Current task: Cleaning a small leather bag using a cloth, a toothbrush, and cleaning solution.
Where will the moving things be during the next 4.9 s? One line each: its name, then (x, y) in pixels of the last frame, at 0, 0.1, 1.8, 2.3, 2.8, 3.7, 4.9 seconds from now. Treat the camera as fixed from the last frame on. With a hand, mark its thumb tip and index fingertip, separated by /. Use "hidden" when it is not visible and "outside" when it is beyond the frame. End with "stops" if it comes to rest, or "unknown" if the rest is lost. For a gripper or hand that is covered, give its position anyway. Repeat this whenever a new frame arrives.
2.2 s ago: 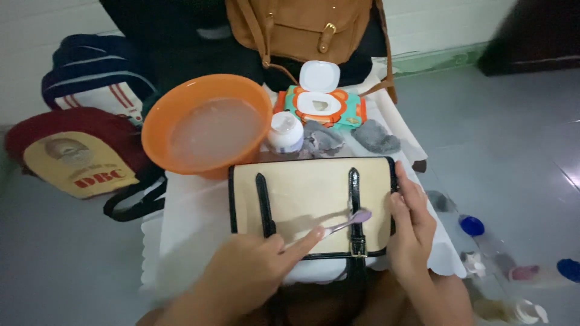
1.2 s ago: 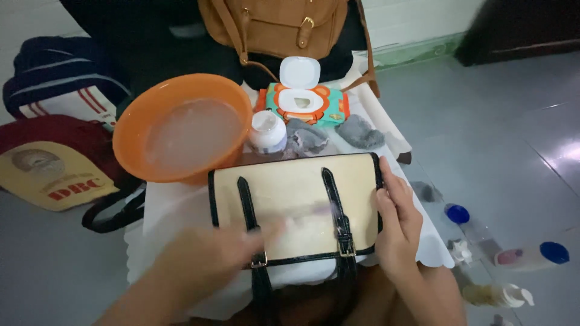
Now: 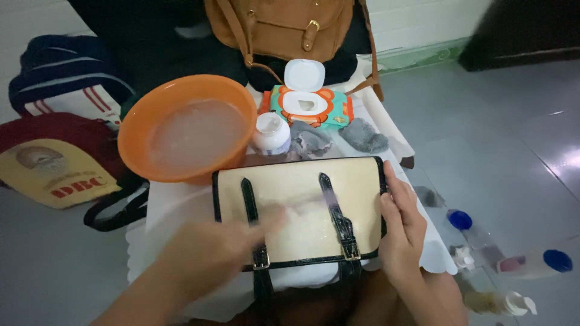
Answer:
purple and white toothbrush: (292, 210) (257, 179) (225, 214) hidden hidden (224, 230) (220, 290)
left hand: (242, 231)/(272, 200) (232, 230)/(258, 193) (215, 280)/(218, 233) unknown
right hand: (384, 201)/(383, 168) (384, 201)/(384, 168) (381, 201)/(377, 174) (380, 196)/(376, 176) stops

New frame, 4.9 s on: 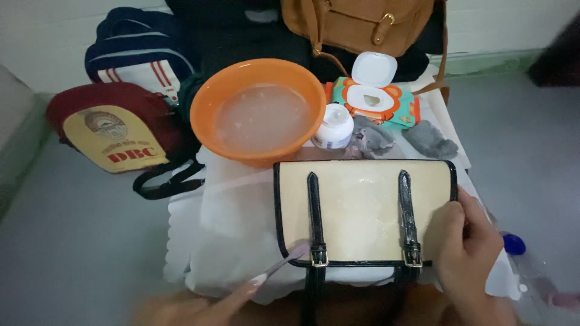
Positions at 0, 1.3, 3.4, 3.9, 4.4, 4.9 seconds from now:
purple and white toothbrush: (266, 274) (285, 226) (369, 271) (397, 261) (367, 242) (437, 289)
left hand: (226, 307)/(256, 277) (243, 275)/(269, 240) (370, 299)/(367, 281) (395, 306)/(402, 268) (372, 293)/(371, 258) (384, 301)/(393, 298)
right hand: (452, 212)/(446, 188) (455, 214)/(448, 189) (455, 210)/(451, 185) (450, 216)/(446, 190) (458, 214)/(456, 189) (462, 309)/(440, 289)

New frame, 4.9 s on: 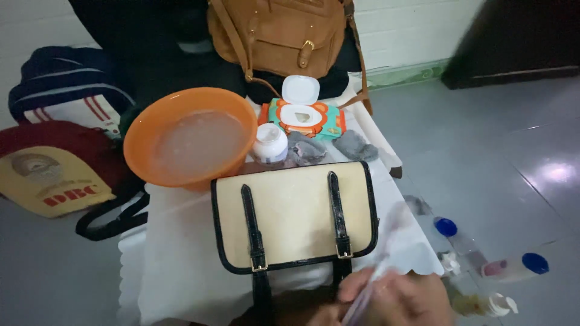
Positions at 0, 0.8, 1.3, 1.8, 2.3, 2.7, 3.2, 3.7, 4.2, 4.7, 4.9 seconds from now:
purple and white toothbrush: (376, 274) (381, 223) (379, 221) (376, 205) (393, 215) (399, 246) (403, 254) (394, 220) (375, 196) (372, 178) (317, 188)
left hand: (341, 297)/(350, 293) (251, 283)/(212, 229) (253, 278)/(224, 230) (249, 272)/(217, 225) (252, 275)/(242, 245) (251, 270)/(241, 239) (252, 275)/(239, 239) stops
right hand: (382, 284)/(365, 271) (404, 254)/(393, 241) (401, 248)/(392, 241) (410, 236)/(390, 220) (421, 239)/(408, 230) (431, 272)/(416, 268) (445, 295)/(416, 269) (434, 252)/(405, 231) (400, 234)/(383, 213) (383, 208)/(378, 207) (330, 228)/(319, 213)

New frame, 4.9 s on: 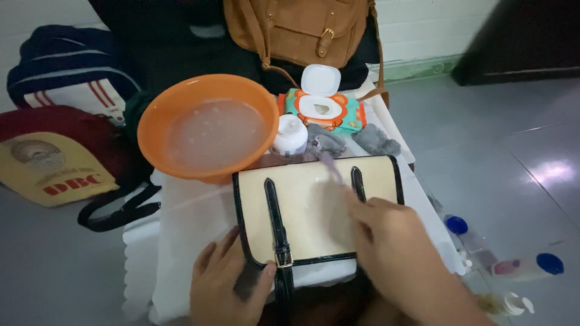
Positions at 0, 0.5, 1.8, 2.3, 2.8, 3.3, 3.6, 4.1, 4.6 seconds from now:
purple and white toothbrush: (343, 186) (310, 192) (351, 218) (332, 228) (306, 264) (312, 278) (329, 240) (318, 244) (310, 265)
right hand: (357, 227)/(344, 212) (323, 235)/(312, 226) (369, 260)/(358, 236) (346, 275)/(330, 239) (313, 288)/(315, 298) (318, 315)/(319, 300) (395, 237)/(382, 219) (330, 294)/(320, 252) (323, 308)/(311, 282)

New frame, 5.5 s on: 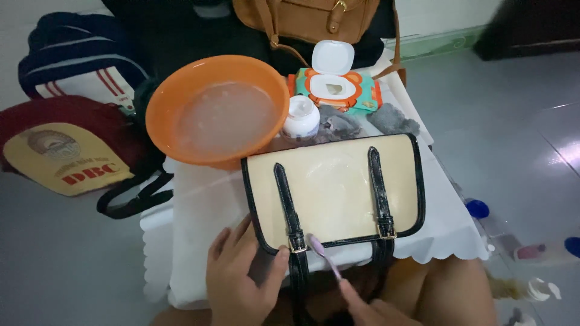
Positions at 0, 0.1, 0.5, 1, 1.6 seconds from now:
purple and white toothbrush: (336, 273) (359, 251) (384, 245) (419, 253) (413, 225)
right hand: (354, 316)/(345, 281) (372, 262)/(413, 202) (378, 247)/(409, 193) (427, 268)/(449, 235) (429, 271)/(418, 245)

